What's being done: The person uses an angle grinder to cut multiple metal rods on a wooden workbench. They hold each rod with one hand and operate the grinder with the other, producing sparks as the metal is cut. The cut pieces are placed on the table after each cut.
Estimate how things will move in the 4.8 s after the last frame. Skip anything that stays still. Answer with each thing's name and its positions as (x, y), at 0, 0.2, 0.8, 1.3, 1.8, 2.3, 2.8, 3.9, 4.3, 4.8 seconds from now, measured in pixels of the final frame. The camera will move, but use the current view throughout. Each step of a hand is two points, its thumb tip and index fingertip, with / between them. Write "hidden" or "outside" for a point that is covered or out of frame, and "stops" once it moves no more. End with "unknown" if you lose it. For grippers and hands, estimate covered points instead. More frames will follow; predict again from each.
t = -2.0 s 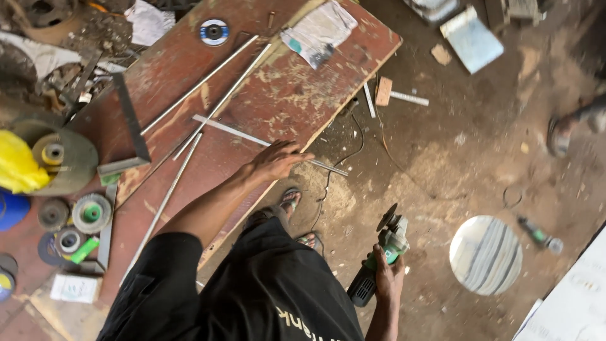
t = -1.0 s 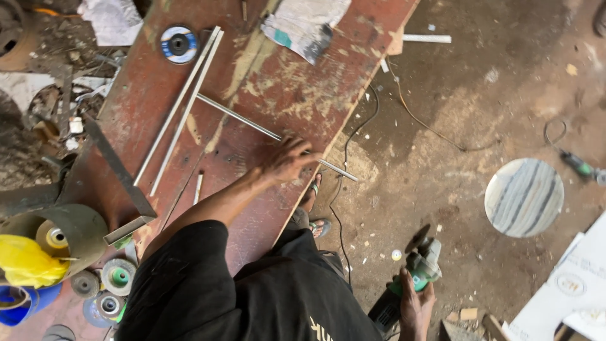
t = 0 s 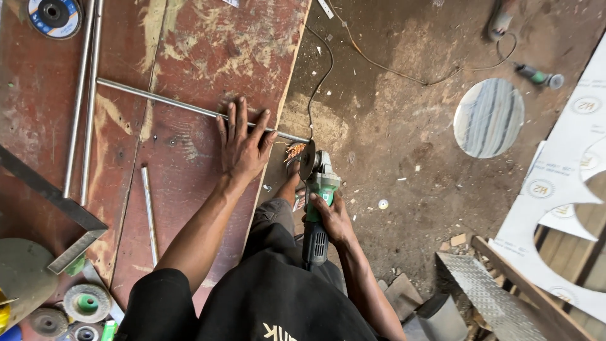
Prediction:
green angle grinder: (321, 201) (321, 194) (334, 176) (342, 160) (359, 155) (344, 169) (339, 156) (357, 219) (352, 226) (331, 188)
steel rod: (204, 112) (204, 106) (208, 87) (210, 73) (209, 68) (202, 94) (211, 64) (168, 99) (187, 115) (203, 99)
left hand: (276, 131)/(269, 109) (282, 123)/(276, 99) (297, 87)/(281, 60) (305, 52)/(275, 23) (300, 52)/(282, 23) (289, 118)/(274, 85) (298, 42)/(278, 16) (120, 87)/(119, 82) (117, 88)/(108, 94) (276, 96)/(271, 72)
right hand: (302, 194)/(307, 200) (304, 187)/(310, 194) (318, 169)/(326, 176) (333, 158)/(339, 155) (343, 155)/(357, 151) (329, 176)/(352, 171) (325, 162)/(347, 159) (344, 220)/(360, 223) (335, 223)/(346, 227) (313, 179)/(319, 186)

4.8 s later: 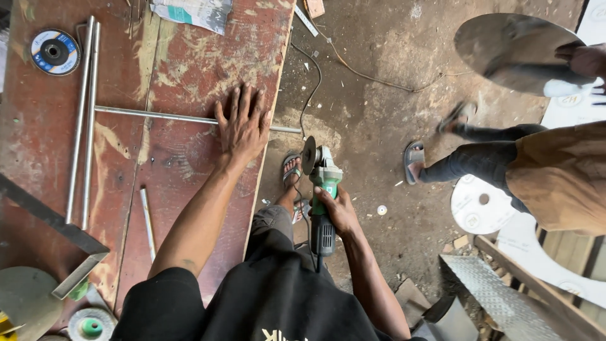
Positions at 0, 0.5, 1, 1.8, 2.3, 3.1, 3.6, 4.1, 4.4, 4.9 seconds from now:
green angle grinder: (325, 194) (318, 180) (319, 182) (318, 188) (319, 192) (320, 175) (334, 182) (324, 184) (323, 167) (327, 150)
steel rod: (199, 119) (203, 118) (204, 117) (203, 122) (203, 125) (206, 109) (198, 107) (196, 132) (196, 111) (200, 96)
left hand: (267, 112)/(261, 90) (280, 111)/(273, 89) (283, 114)/(273, 91) (285, 131)/(272, 105) (284, 138)/(272, 113) (292, 99)/(274, 74) (290, 94)/(270, 65) (271, 148)/(259, 122) (273, 106)/(257, 81) (267, 62)/(251, 35)
right hand: (307, 187)/(314, 194) (298, 174)/(309, 185) (304, 177)/(311, 186) (303, 182)/(311, 190) (303, 186)/(311, 193) (304, 169)/(312, 178) (319, 181)/(336, 184) (310, 191)/(331, 186) (309, 174)/(330, 170) (317, 159)/(336, 156)

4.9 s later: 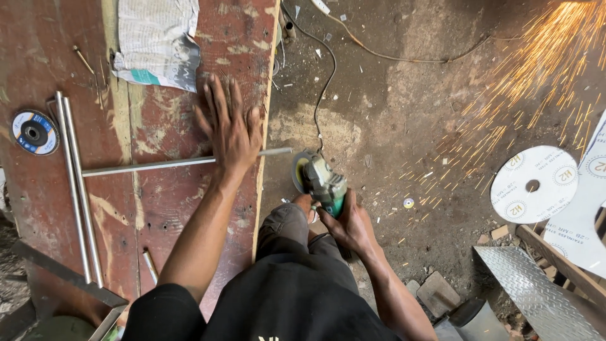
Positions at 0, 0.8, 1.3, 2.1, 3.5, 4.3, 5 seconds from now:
green angle grinder: (329, 199) (345, 207) (344, 194) (371, 226) (413, 242) (384, 288) (340, 319)
steel rod: (187, 162) (186, 192) (182, 164) (222, 234) (100, 272) stops
steel rod: (151, 267) (151, 267) (151, 267) (151, 267) (202, 281) (230, 217) (218, 239)
left hand: (255, 113)/(234, 82) (279, 177)/(264, 149) (270, 119)/(251, 89) (263, 216)/(276, 211) (157, 236)/(154, 231) (288, 226)/(298, 219) (275, 252)/(277, 234)
right hand: (318, 213)/(341, 204) (333, 226)/(356, 206) (332, 210)/(354, 192) (359, 234)/(379, 227) (389, 247)/(413, 232) (362, 287)/(381, 282) (319, 318)/(331, 312)

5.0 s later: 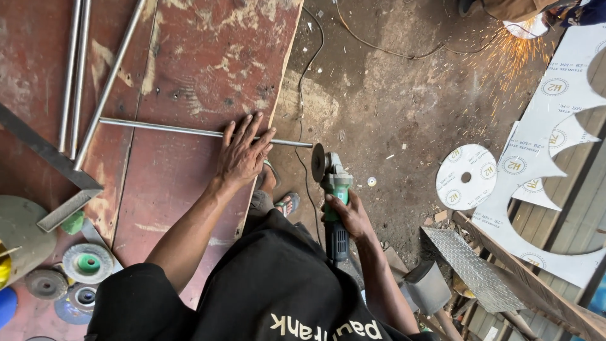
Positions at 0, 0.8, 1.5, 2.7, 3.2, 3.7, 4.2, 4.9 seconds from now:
green angle grinder: (335, 201) (329, 195) (330, 184) (334, 169) (333, 171) (329, 180) (339, 194) (334, 168)
steel rod: (206, 133) (204, 129) (203, 121) (202, 104) (202, 104) (204, 112) (201, 132) (203, 107)
left hand: (271, 146)/(275, 129) (276, 141)/(281, 124) (284, 114)/(278, 92) (287, 75)/(264, 47) (287, 76)/(263, 49) (286, 97)/(268, 75) (277, 143)/(260, 116) (285, 91)/(262, 64)
right hand: (317, 197)/(325, 200) (313, 191)/(318, 195) (314, 180)/(319, 186) (324, 165)/(327, 168) (324, 166)/(327, 169) (315, 174)/(320, 180) (320, 191)/(339, 190) (317, 170)/(335, 170)

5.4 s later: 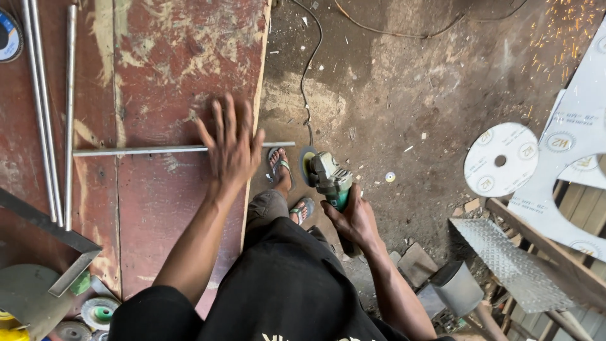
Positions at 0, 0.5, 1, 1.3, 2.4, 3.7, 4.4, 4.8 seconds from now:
green angle grinder: (335, 197) (331, 187) (327, 170) (342, 176) (423, 102) (349, 179) (348, 165) (345, 162)
steel rod: (184, 149) (183, 153) (177, 124) (178, 110) (195, 175) (208, 189) (204, 182) (202, 175)
left hand: (260, 127)/(245, 97) (266, 150)/(250, 118) (262, 80)/(236, 46) (279, 94)/(272, 73) (135, 228)/(146, 230) (268, 160)/(264, 142) (266, 143)/(260, 123) (257, 124)/(239, 105)
right hand: (321, 204)/(345, 196) (320, 199)/(343, 185) (317, 180)/(342, 168) (330, 184)/(354, 178) (408, 100)/(414, 95) (331, 182)/(341, 179) (332, 168)/(342, 165) (330, 165)/(340, 162)

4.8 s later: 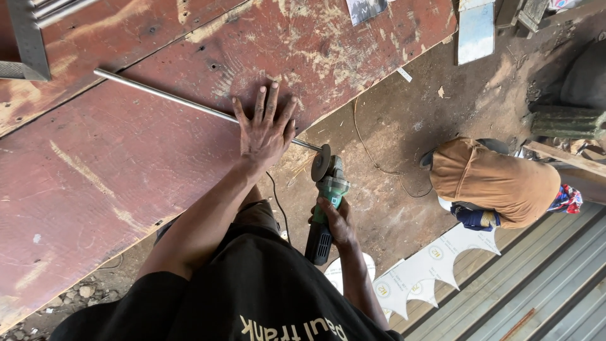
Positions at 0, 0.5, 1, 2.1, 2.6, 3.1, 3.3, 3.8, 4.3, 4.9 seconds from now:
green angle grinder: (327, 204) (327, 198) (328, 192) (331, 199) (327, 178) (317, 204) (314, 201) (313, 186) (304, 196) (310, 187)
steel rod: (207, 110) (209, 103) (209, 97) (212, 110) (223, 83) (215, 136) (213, 131) (221, 107) (228, 108) (231, 111)
left hand: (291, 122)/(295, 98) (296, 105)/(294, 76) (303, 100)/(297, 70) (299, 133)/(293, 100) (315, 78)/(304, 45) (270, 173)/(274, 145) (270, 169)/(274, 141) (286, 124)/(284, 89) (281, 124)/(282, 88) (279, 129)/(281, 94)
right hand: (318, 197)/(320, 200) (317, 192)/(319, 197) (320, 187)/(321, 192) (316, 197)/(333, 198) (314, 182)/(330, 181) (304, 210)/(322, 207) (302, 211)/(321, 205) (303, 195)/(321, 189) (295, 200)/(306, 195) (302, 182)/(310, 181)

